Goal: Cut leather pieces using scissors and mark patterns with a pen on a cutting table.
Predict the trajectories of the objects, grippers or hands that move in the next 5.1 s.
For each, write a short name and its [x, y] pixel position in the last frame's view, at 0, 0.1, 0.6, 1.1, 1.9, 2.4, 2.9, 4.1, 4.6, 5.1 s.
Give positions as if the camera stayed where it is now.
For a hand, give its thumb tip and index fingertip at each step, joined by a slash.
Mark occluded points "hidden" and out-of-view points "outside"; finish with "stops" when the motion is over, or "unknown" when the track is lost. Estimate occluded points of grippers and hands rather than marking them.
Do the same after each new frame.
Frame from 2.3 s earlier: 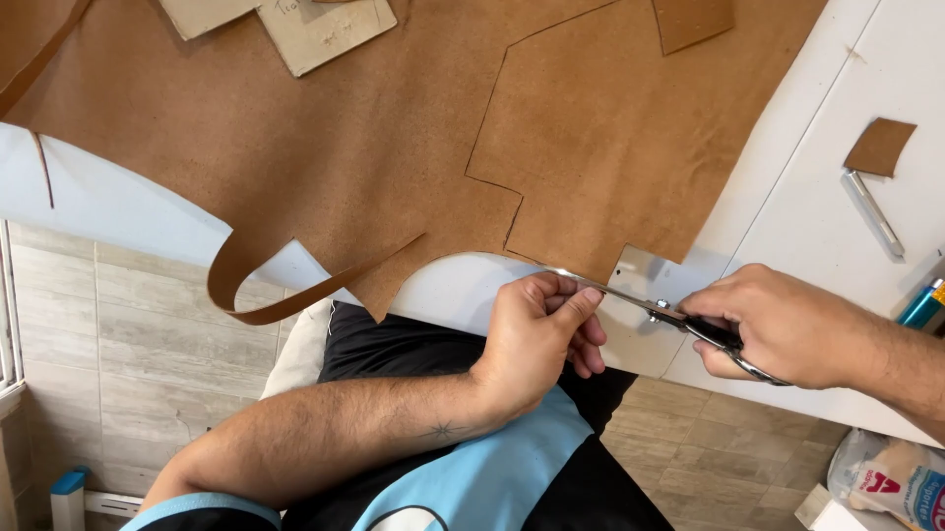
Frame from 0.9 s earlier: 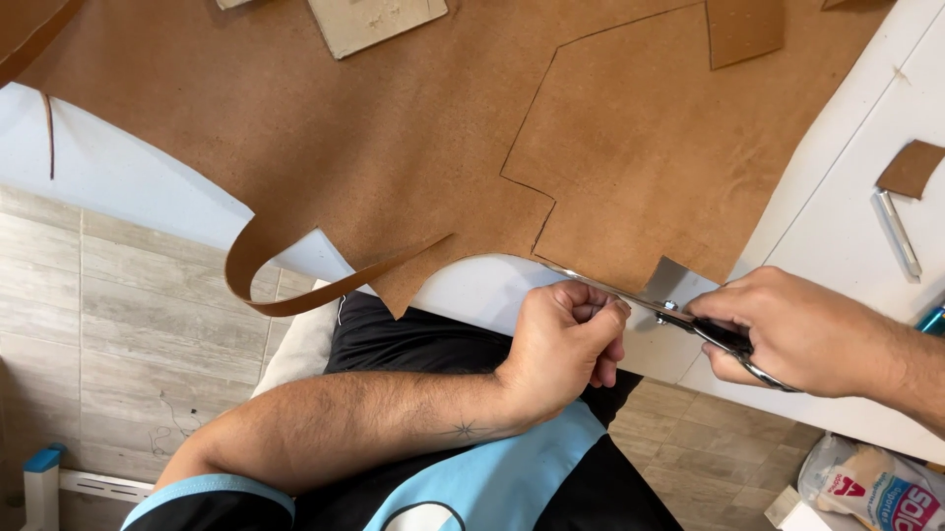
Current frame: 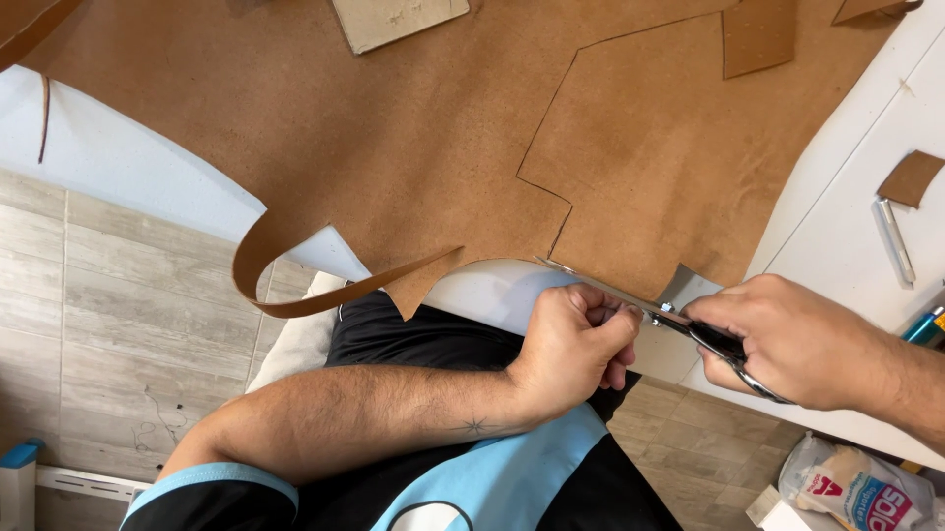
metal scissors with black handles: [672, 319] [672, 318] [662, 307] [648, 298] [655, 307] [602, 397] [596, 401] [586, 388] [555, 336] [557, 303]
large brown leather sheet: [436, 111] [437, 110] [437, 107] [435, 106] [423, 73] [423, 73] [431, 60] [430, 58] [443, 50] [441, 52]
left hand: [634, 311]/[627, 341] [637, 312]/[624, 344] [636, 325]/[636, 340] [643, 316]/[633, 345] [600, 359]/[597, 374] [574, 255]/[592, 258] [550, 242]/[593, 234] [574, 246]/[546, 270] [591, 254]/[582, 248] [579, 250]/[570, 248]
right hand: [706, 353]/[714, 350] [701, 355]/[714, 354] [693, 346]/[721, 341] [687, 341]/[694, 335] [684, 358]/[699, 349] [599, 451]/[590, 435] [568, 433]/[573, 406] [564, 435]/[561, 415] [523, 370]/[508, 360] [521, 333]/[509, 324]

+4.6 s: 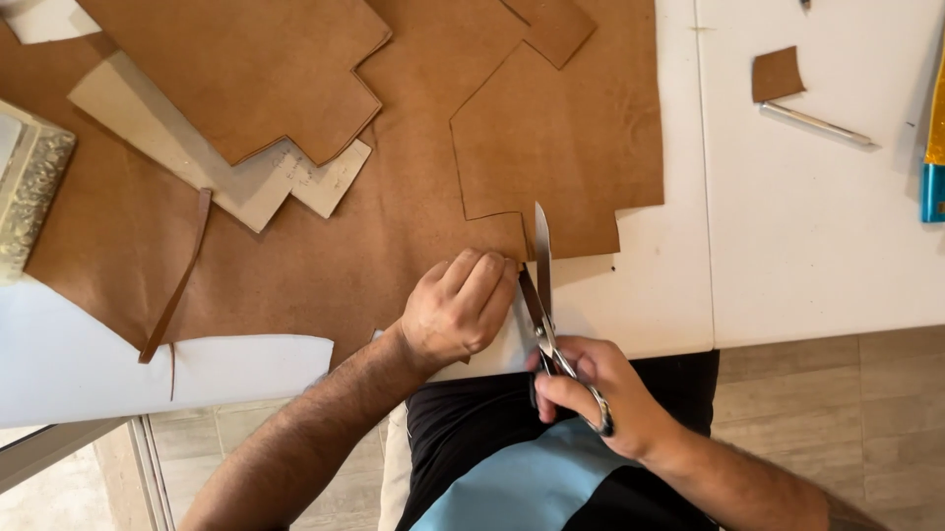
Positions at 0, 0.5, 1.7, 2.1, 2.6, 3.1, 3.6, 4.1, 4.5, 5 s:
metal scissors with black handles: [549, 342] [539, 315] [538, 310] [538, 313] [537, 299] [534, 284] [536, 280] [538, 281] [577, 357] [672, 289]
left hand: [505, 264]/[506, 264] [498, 266]/[500, 269] [493, 266]/[501, 269] [492, 262]/[499, 271] [494, 264]/[500, 271] [495, 272]/[499, 272] [497, 269]/[499, 273] [497, 268]/[500, 274] [489, 250]/[484, 285] [480, 241]/[486, 246]
right hand: [534, 381]/[526, 380] [521, 353]/[513, 351] [524, 354]/[520, 357] [522, 359]/[520, 358] [531, 348]/[525, 353] [513, 332]/[510, 332] [515, 332]/[512, 325] [525, 335]/[522, 334] [578, 409]/[569, 399] [709, 333]/[692, 330]

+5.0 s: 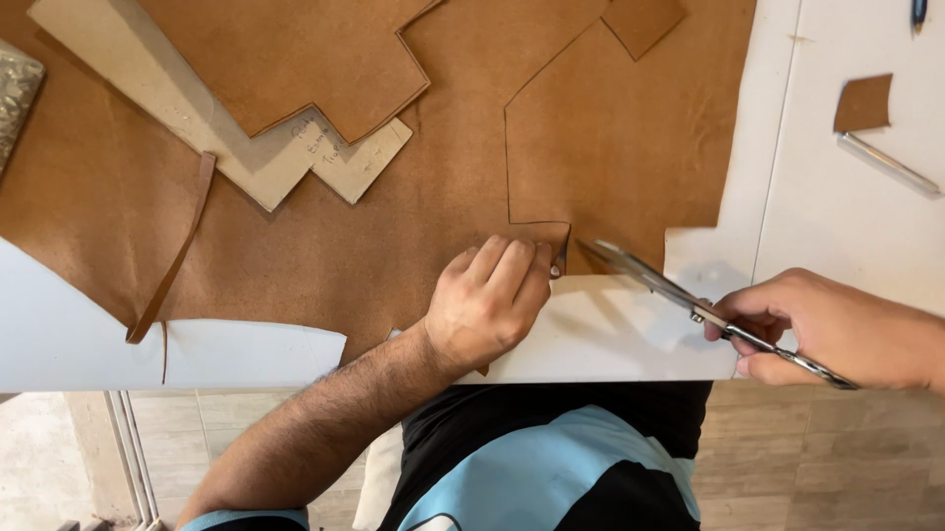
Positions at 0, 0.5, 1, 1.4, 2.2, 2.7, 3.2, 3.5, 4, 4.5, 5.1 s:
metal scissors with black handles: [706, 311] [691, 362] [577, 283] [574, 280] [741, 396] [659, 268] [643, 244] [645, 244] [675, 241] [646, 239] [622, 238]
large brown leather sheet: [391, 184] [386, 180] [392, 179] [388, 180] [388, 187] [384, 186] [380, 188] [378, 191] stops
left hand: [533, 252]/[536, 256] [541, 230]/[540, 245] [559, 291]/[560, 258] [548, 270]/[556, 260] [534, 261]/[533, 281] [549, 284]/[532, 296] [528, 283]/[523, 305] [539, 279]/[532, 274] [534, 274]/[532, 276] [529, 295]/[532, 284] [528, 302]/[535, 282]
right hand: [739, 364]/[719, 356] [708, 408]/[684, 411] [556, 333]/[547, 339] [551, 328]/[548, 345] [766, 455]/[738, 430] [700, 312]/[683, 310] [684, 277]/[691, 279] [697, 266]/[728, 259] [742, 246]/[752, 253] [697, 255]/[720, 248] [681, 254]/[705, 236]

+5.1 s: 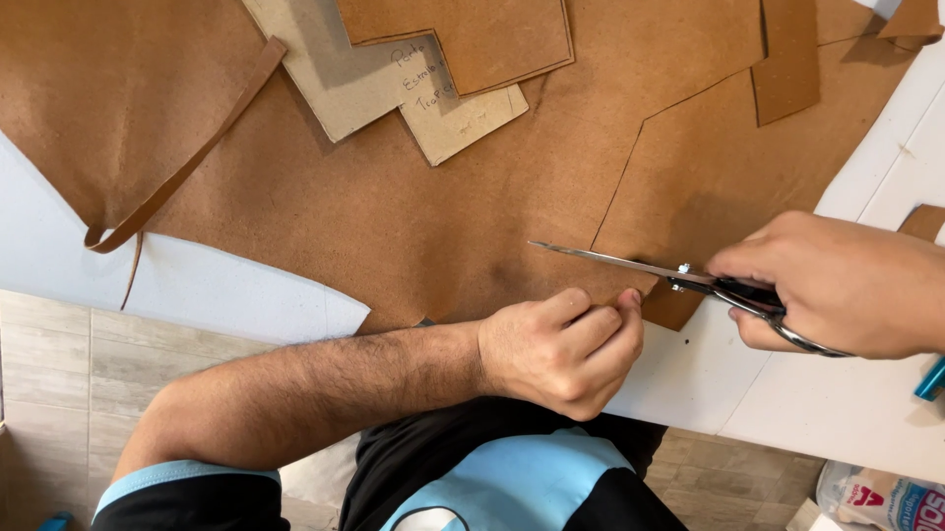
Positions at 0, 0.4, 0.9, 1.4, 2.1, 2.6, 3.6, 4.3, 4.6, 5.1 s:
metal scissors with black handles: [685, 279] [673, 270] [708, 334] [616, 382] [574, 303] [576, 301] [577, 303] [594, 285] [590, 284] [602, 265]
left hand: [630, 334]/[630, 310] [626, 340]/[627, 315] [600, 302]/[611, 297] [569, 275]/[552, 243] [590, 267]/[582, 254] [590, 272]/[581, 259] [587, 270]/[583, 261] [594, 275]/[576, 272] stops
right hand: [743, 314]/[776, 305] [726, 308]/[762, 297] [746, 390]/[731, 389] [607, 438]/[593, 431] [536, 354]/[529, 345] [533, 350]/[529, 341] [540, 354]/[528, 350] [552, 326]/[542, 337] [553, 332]/[539, 332] [561, 316]/[552, 321]

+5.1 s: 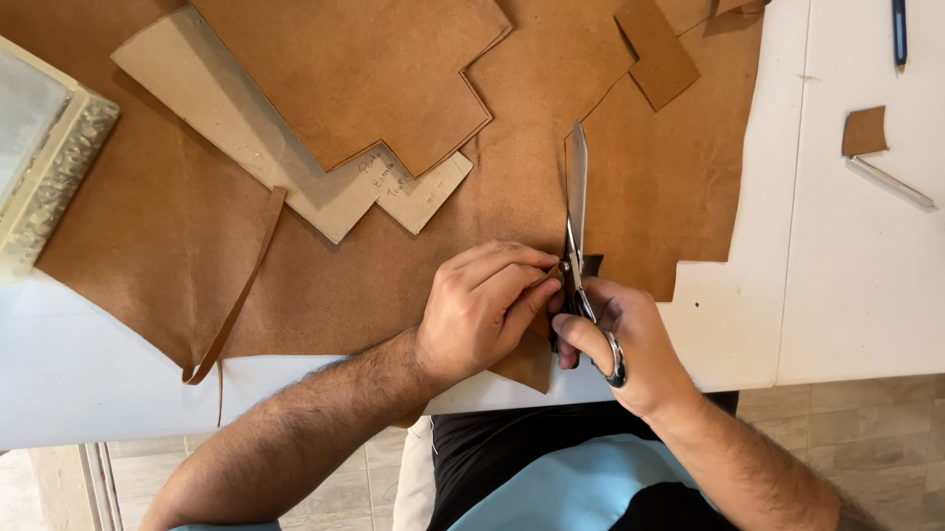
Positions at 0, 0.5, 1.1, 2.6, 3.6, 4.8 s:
metal scissors with black handles: [574, 268] [572, 262] [572, 265] [574, 222] [570, 231] [584, 290]
large brown leather sheet: [443, 217] [444, 217] [444, 218] [425, 228] [429, 230] [463, 223]
left hand: [560, 277]/[544, 283] [560, 283]/[544, 290] [561, 288]/[544, 294] [558, 297]/[540, 307] [564, 295]/[540, 310] [550, 267]/[546, 277]
right hand: [556, 321]/[552, 328] [551, 309]/[550, 332] [553, 323]/[553, 333] [549, 277]/[550, 289] [551, 277]/[557, 300] [568, 341]/[578, 353]

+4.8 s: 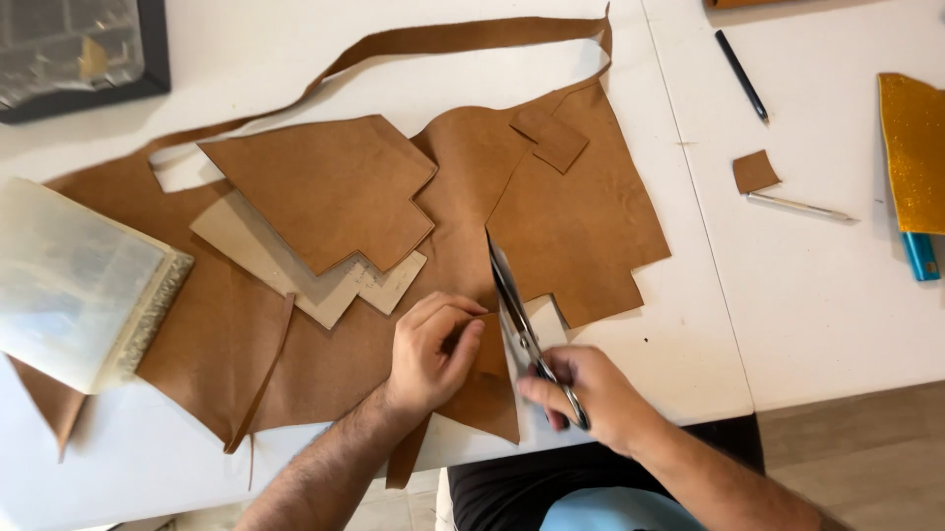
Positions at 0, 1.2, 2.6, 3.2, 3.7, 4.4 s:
metal scissors with black handles: [527, 339] [750, 386] [743, 402] [762, 291] [719, 239] [708, 223]
large brown leather sheet: [406, 295] [434, 313] [426, 343] [414, 333] stops
left hand: [477, 319]/[478, 328] [699, 320]/[660, 223] [605, 191]/[624, 163] [651, 206]/[668, 177] [680, 181]/[711, 157] [681, 144]/[703, 139]
right hand: [519, 384]/[532, 395] [736, 421]/[715, 412] [729, 437]/[713, 421] [769, 339]/[800, 339] [720, 285]/[751, 274] [721, 265]/[740, 260]

